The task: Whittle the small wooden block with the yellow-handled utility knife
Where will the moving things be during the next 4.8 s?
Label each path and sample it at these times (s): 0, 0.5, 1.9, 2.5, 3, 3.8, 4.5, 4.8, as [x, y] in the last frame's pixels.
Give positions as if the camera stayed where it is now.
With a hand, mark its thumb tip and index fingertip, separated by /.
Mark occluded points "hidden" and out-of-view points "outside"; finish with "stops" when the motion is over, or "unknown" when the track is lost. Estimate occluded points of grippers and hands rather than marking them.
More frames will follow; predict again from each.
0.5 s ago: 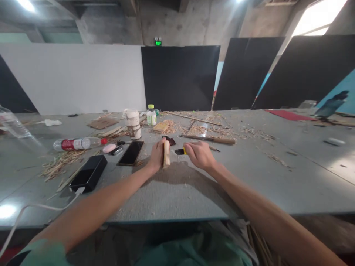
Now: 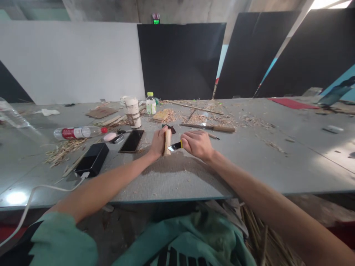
yellow-handled utility knife: [181, 145] [185, 139] [183, 142] [179, 148] [180, 146] [181, 143] [181, 143] [190, 134]
right hand: [181, 138]/[184, 146] [186, 133]/[189, 141] [183, 136]/[188, 144] [179, 142]/[185, 149] [180, 141]/[185, 149] [181, 138]/[185, 146] [182, 138]/[186, 143] [192, 129]/[193, 138]

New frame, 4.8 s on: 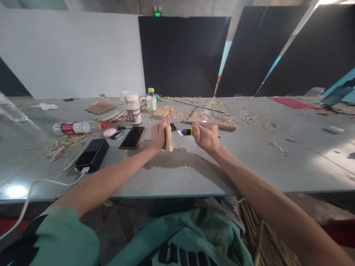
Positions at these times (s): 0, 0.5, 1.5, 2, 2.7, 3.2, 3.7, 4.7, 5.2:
small wooden block: [169, 138] [168, 137] [176, 145] [170, 139] [173, 148] [169, 138] [173, 143] [172, 140] [176, 143]
yellow-handled utility knife: [191, 132] [181, 144] [190, 133] [188, 138] [191, 126] [182, 143] [186, 137] [188, 139] [190, 133]
left hand: [165, 120]/[166, 133] [165, 121]/[166, 134] [174, 125]/[172, 138] [168, 122]/[168, 134] [170, 124]/[171, 138] [166, 122]/[168, 132] [170, 123]/[168, 136] [168, 121]/[168, 134] [173, 124]/[172, 137]
right hand: [193, 126]/[194, 135] [181, 139]/[185, 145] [192, 128]/[193, 135] [190, 132]/[192, 140] [197, 123]/[196, 132] [183, 137]/[186, 145] [189, 131]/[191, 139] [189, 133]/[190, 141] [192, 127]/[193, 136]

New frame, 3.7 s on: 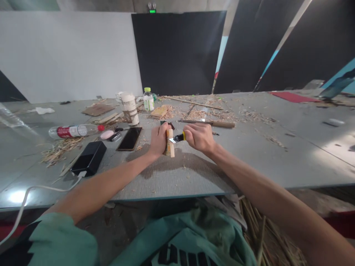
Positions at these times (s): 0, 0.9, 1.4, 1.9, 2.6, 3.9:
yellow-handled utility knife: [184, 136] [185, 138] [187, 132] [184, 131] [185, 135] [193, 121]
right hand: [186, 130]/[189, 138] [186, 132]/[188, 140] [190, 126]/[191, 134] [188, 121]/[190, 131] [185, 129]/[190, 139] [192, 119]/[198, 127]

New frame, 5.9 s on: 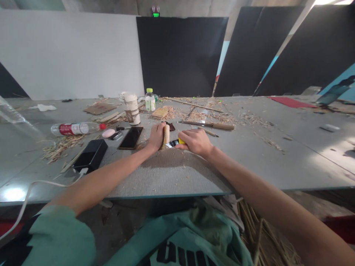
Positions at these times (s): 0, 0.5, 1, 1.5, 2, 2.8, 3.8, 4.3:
small wooden block: [166, 137] [166, 135] [170, 143] [168, 138] [173, 141] [172, 141] stops
yellow-handled utility knife: [180, 141] [182, 138] [183, 137] [181, 142] [187, 135] [187, 134] [183, 140] [182, 141]
right hand: [175, 147]/[182, 141] [181, 140]/[185, 141] [183, 134]/[186, 139] [181, 138]/[185, 144] [188, 130]/[190, 137] [188, 129]/[190, 137] [183, 134]/[188, 140] [182, 136]/[187, 143]

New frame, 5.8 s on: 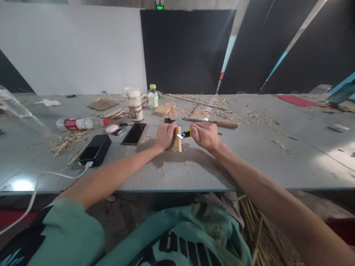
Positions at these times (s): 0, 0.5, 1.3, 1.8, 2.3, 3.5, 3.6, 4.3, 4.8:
small wooden block: [177, 140] [171, 133] [177, 138] [171, 133] [173, 135] [176, 140] [174, 138] [170, 132] [172, 138]
yellow-handled utility knife: [190, 133] [185, 139] [190, 132] [185, 139] [187, 139] [200, 123] [194, 128] [184, 137] [185, 144]
left hand: [175, 122]/[173, 135] [168, 119]/[164, 129] [175, 121]/[170, 133] [168, 118]/[165, 129] [169, 120]/[166, 131] [174, 122]/[170, 135] [172, 122]/[170, 134] [165, 118]/[165, 129] [170, 123]/[168, 133]
right hand: [192, 128]/[194, 136] [185, 134]/[190, 141] [191, 127]/[194, 135] [184, 135]/[189, 141] [186, 134]/[191, 141] [202, 118]/[202, 129] [196, 122]/[199, 133] [184, 133]/[190, 140] [184, 141]/[188, 144]

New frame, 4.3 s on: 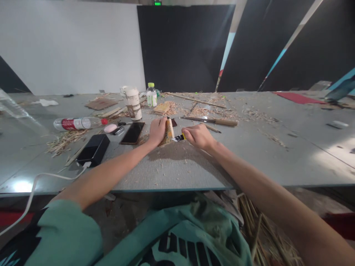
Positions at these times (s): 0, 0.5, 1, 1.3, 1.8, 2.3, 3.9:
small wooden block: [169, 131] [172, 137] [171, 136] [175, 140] [167, 129] [172, 135] hidden
left hand: [164, 117]/[164, 128] [169, 121]/[167, 132] [168, 121]/[168, 131] [171, 122]/[171, 133] [161, 117]/[161, 126] [168, 121]/[167, 131] unknown
right hand: [183, 131]/[189, 139] [184, 139]/[187, 143] [186, 139]/[188, 142] [188, 131]/[190, 137] [186, 130]/[191, 138] [184, 133]/[189, 141] [190, 131]/[192, 137]

